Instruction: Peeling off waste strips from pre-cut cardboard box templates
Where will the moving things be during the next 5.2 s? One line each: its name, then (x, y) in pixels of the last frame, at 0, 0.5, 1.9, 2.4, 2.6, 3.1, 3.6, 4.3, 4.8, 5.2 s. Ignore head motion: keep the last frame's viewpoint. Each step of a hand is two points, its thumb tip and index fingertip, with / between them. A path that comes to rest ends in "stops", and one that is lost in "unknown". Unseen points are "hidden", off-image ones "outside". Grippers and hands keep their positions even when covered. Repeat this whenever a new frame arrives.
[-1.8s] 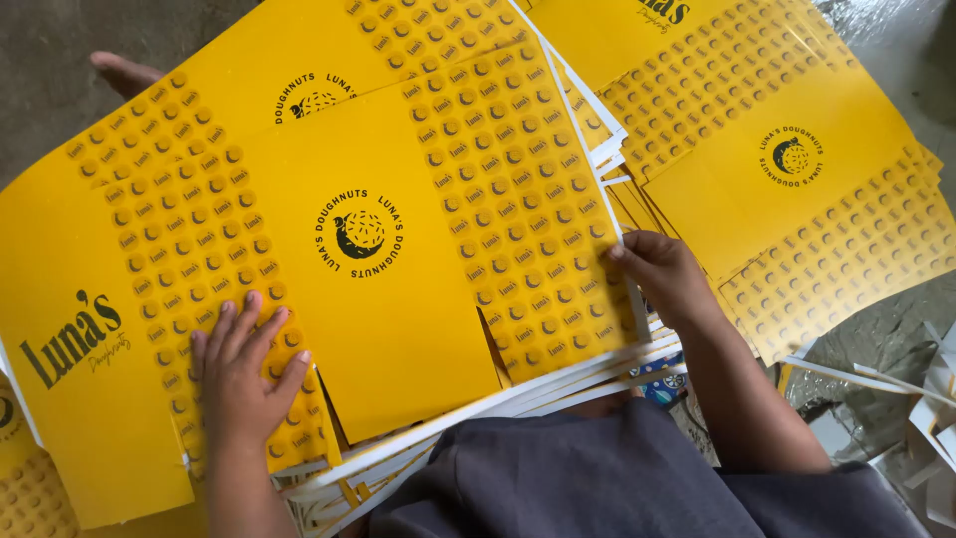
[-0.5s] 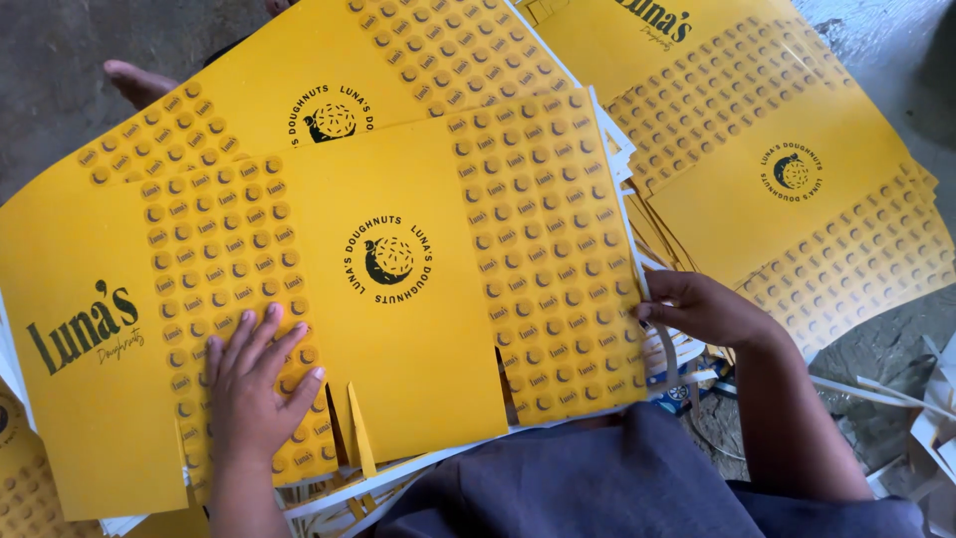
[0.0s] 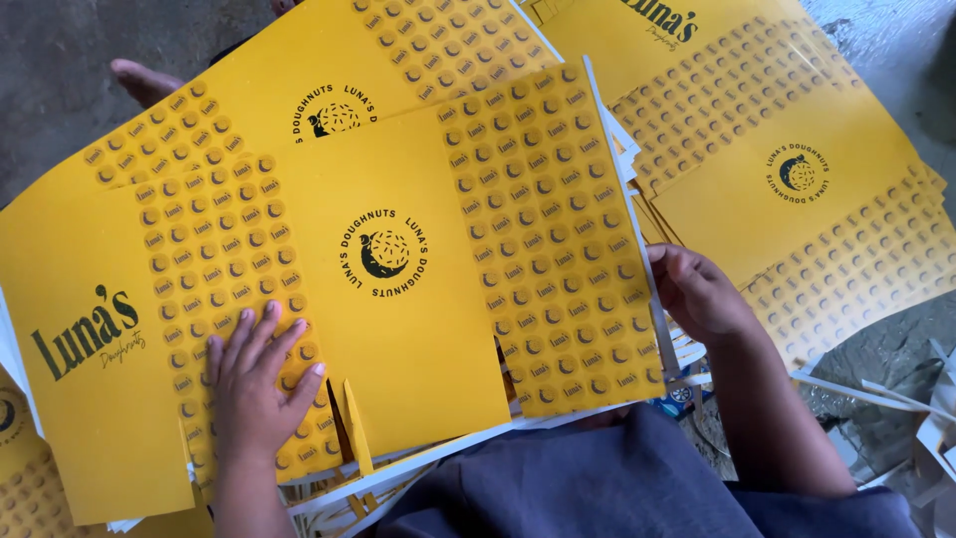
yellow doughnut box template: (321, 276) (322, 281) (323, 274) (329, 285) (327, 286) (323, 285) (342, 269) (340, 269) (335, 277) (346, 294)
short white waste strip: (615, 157) (614, 163) (628, 143) (644, 199) (638, 200) (637, 185) (649, 195) (654, 187) (681, 218) (621, 126)
left hand: (318, 366)/(302, 325) (319, 366)/(302, 327) (317, 366)/(303, 326) (318, 373)/(311, 331) (318, 375)/(311, 337) (342, 361)/(327, 324) (474, 334)/(465, 284) stops
right hand: (677, 261)/(628, 265) (636, 268)/(634, 271) (641, 230)/(636, 224) (660, 259)/(662, 262) (669, 228)/(646, 228) (630, 185)/(631, 190) (643, 192)/(641, 196) (636, 117)/(636, 123) (685, 166)/(680, 166) (673, 288)/(670, 249)

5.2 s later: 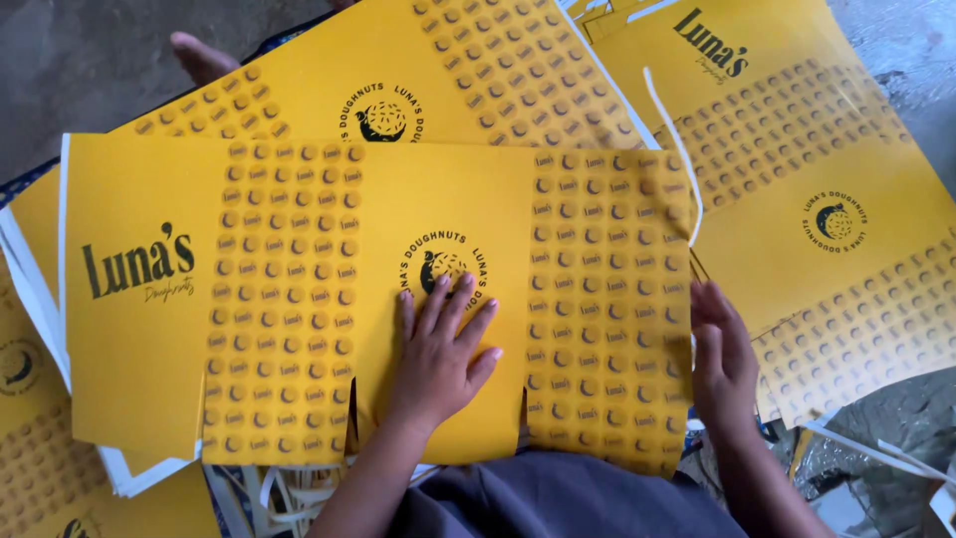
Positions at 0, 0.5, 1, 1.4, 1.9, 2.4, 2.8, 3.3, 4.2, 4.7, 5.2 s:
yellow doughnut box template: (376, 291) (356, 262) (680, 86) (832, 147) (779, 198) stops
thin white waste strip: hidden hidden hidden hidden hidden hidden (560, 317) (539, 345) (586, 407) hidden hidden
left hand: (501, 350)/(497, 305) (517, 374)/(511, 320) (710, 323)/(749, 322) (751, 300)/(830, 283) (698, 333)/(735, 305) (574, 448)/(568, 375) (521, 452)/(517, 393) (509, 470)/(501, 409) (458, 480)/(436, 433) (469, 513)/(432, 476) outside/(320, 533)
right hand: (709, 328)/(710, 288) (651, 355)/(666, 317) outside (939, 423)/(936, 428) (853, 386)/outside (747, 331)/(800, 308) (614, 304)/(611, 288) (567, 294)/(575, 269) (702, 431)/(693, 418) unknown

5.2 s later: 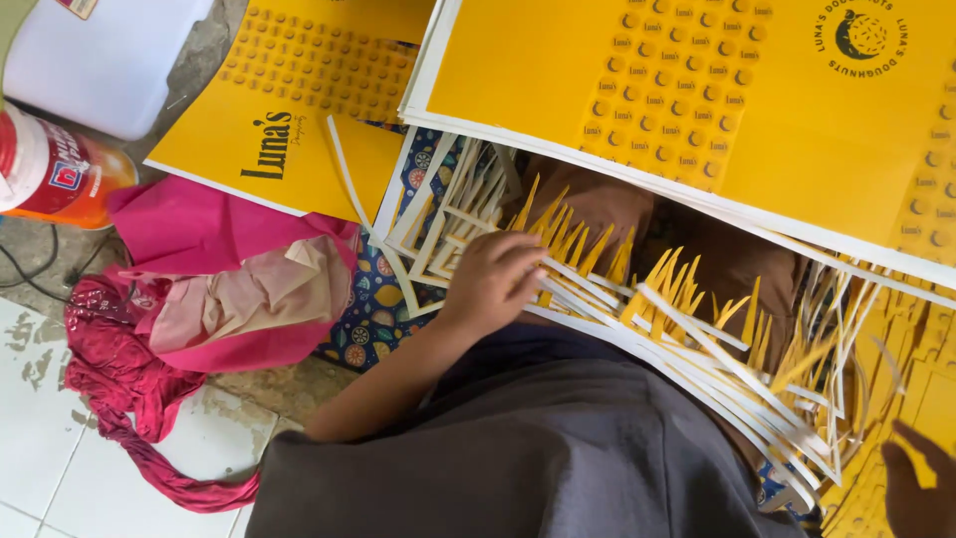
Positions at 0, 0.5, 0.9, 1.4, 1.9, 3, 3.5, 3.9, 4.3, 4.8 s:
yellow doughnut box template: (754, 75) (754, 75) (754, 75) (754, 75) (754, 75) (754, 75) (754, 75) (754, 75) (759, 65) (760, 46)
left hand: (544, 270)/(549, 257) (443, 313)/(447, 282) (418, 287)/(425, 273) (431, 256)/(447, 245) (500, 210)/(513, 193) (615, 171)/(621, 123) (622, 162)/(627, 111) (604, 170)/(609, 129) (575, 172)/(594, 151) (575, 164)/(589, 144)
right hand: (883, 443)/(902, 420) (673, 343)/(680, 306) (658, 342)/(660, 307) (656, 338)/(656, 305) (744, 231)/(757, 199) (718, 214)/(753, 166) (746, 198)/(756, 159) (725, 211)/(745, 177) (740, 232)/(747, 187) (744, 217)/(733, 192)

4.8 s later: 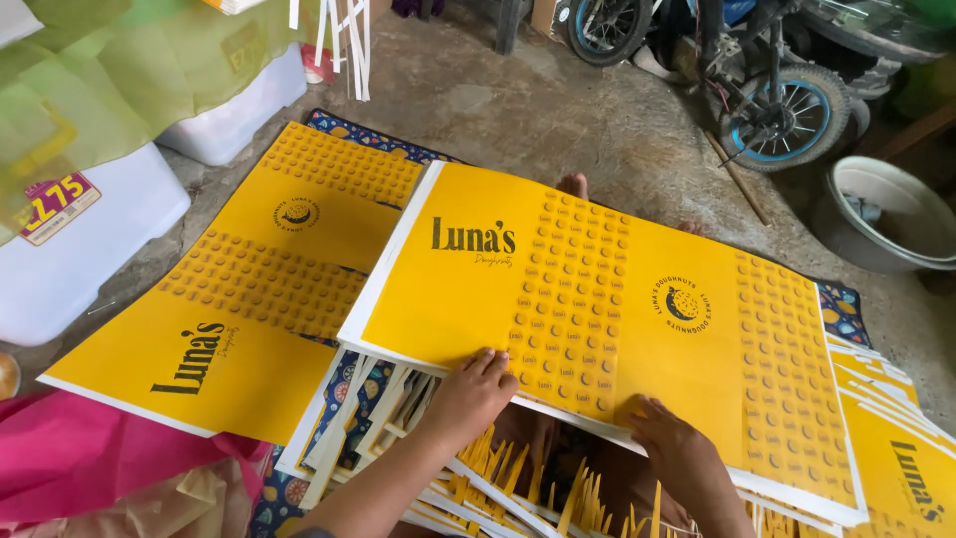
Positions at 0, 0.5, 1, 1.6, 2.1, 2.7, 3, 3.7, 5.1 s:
yellow doughnut box template: (623, 306) (624, 307) (627, 312) (622, 311) (625, 294) (625, 286) (648, 287) (708, 368) (740, 372)
short white waste strip: hidden hidden hidden hidden hidden hidden hidden (494, 319) (513, 301)
left hand: (497, 395)/(508, 379) (506, 390)/(517, 379) (492, 395)/(505, 394) (496, 390)/(519, 374) (509, 374)/(530, 354) (540, 374)/(541, 335) (527, 396)/(531, 370) (548, 429)/(550, 394) (492, 295)/(458, 265)
right hand: (638, 440)/(625, 417) (637, 434)/(635, 425) (635, 445)/(629, 432) (635, 431)/(633, 415) (720, 395)/(710, 397) (625, 413)/(634, 382) (677, 410)/(678, 385) (640, 392)/(652, 355) (643, 374)/(660, 346)

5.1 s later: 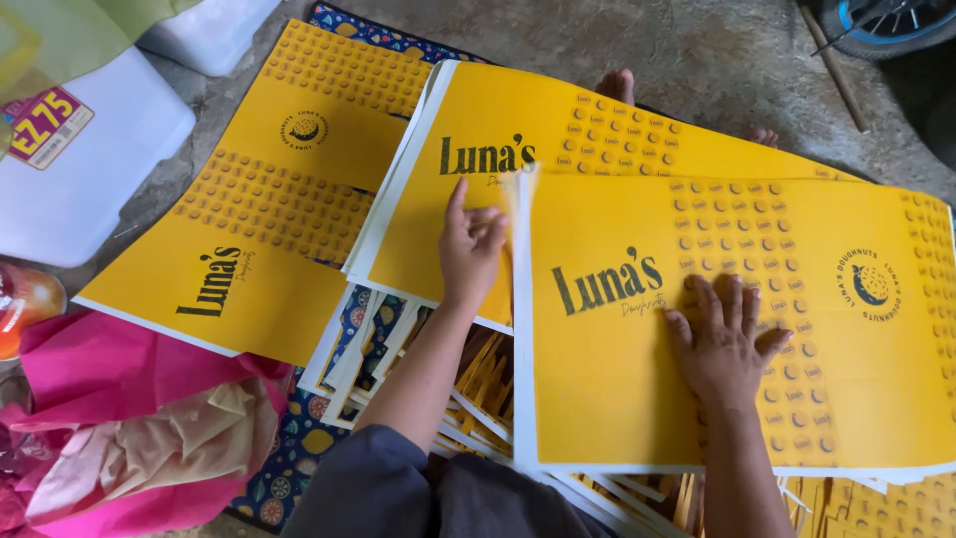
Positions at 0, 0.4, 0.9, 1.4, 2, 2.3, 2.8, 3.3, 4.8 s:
yellow doughnut box template: (792, 306) (806, 310) (820, 316) (811, 316) (815, 312) (821, 309) (820, 308) (814, 319) (815, 331)
short white waste strip: (521, 224) (533, 219) (531, 224) (564, 231) (554, 241) hidden hidden hidden hidden
long white border strip: (526, 456) (526, 456) (526, 456) (526, 456) (526, 456) (521, 374) (530, 372) (509, 365) (632, 432)
left hand: (498, 217)/(461, 182) (533, 292)/(510, 250) (555, 291)/(528, 257) (528, 280)/(525, 269) (502, 286)/(490, 267) (510, 327)/(494, 343) (514, 348)/(522, 317) (497, 350)/(498, 330) (585, 328)/(595, 282)
right hand: (671, 308)/(696, 275) (675, 291)/(706, 269) (680, 309)/(714, 281) (678, 307)/(708, 283) (688, 275)/(717, 262) (686, 277)/(715, 263) (685, 280)/(715, 265) (721, 298)/(717, 278) (690, 436)/(672, 450)

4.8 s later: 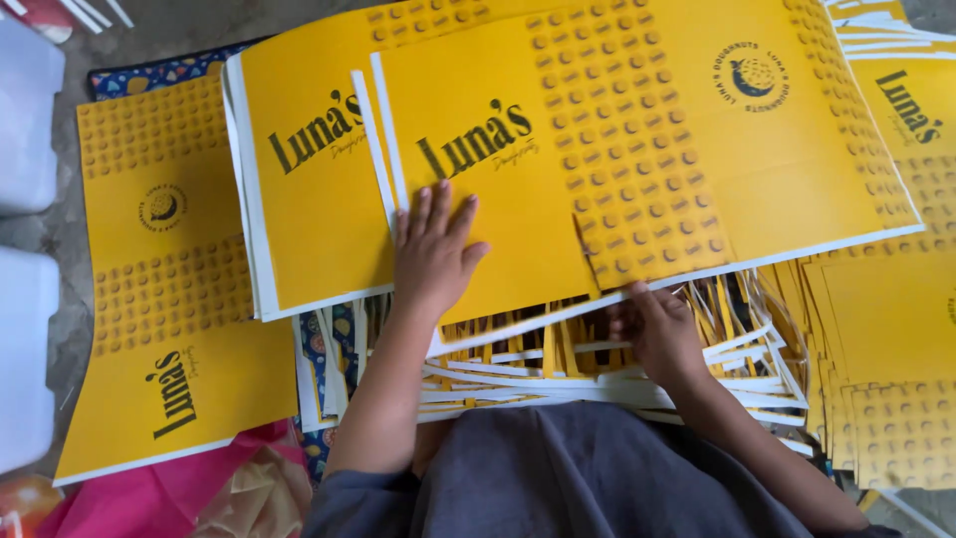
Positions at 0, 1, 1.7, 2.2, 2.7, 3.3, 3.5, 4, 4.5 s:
yellow doughnut box template: (680, 127) (564, 198) (545, 204) (541, 201) (531, 200) (527, 193) (529, 193) (525, 202) (521, 205)
long white border strip: (575, 311) (585, 362) (659, 365) (706, 385) (719, 364) (735, 360) (736, 360) (806, 367) (825, 366)
left hand: (487, 246)/(474, 198) (577, 215)/(556, 173) (546, 233)/(542, 186) (545, 231)/(537, 185) (534, 235)/(530, 189) (528, 237)/(524, 189) (528, 238)/(524, 191) (523, 241)/(522, 193) (519, 244)/(519, 192)
right hand: (635, 282)/(627, 302) (588, 350)/(594, 382) (728, 353)/(688, 371) (744, 376)/(737, 389) (820, 354)/(793, 353) (798, 347)/(776, 352) (793, 346)/(778, 355) (839, 320)/(829, 338) (805, 268)/(789, 276)

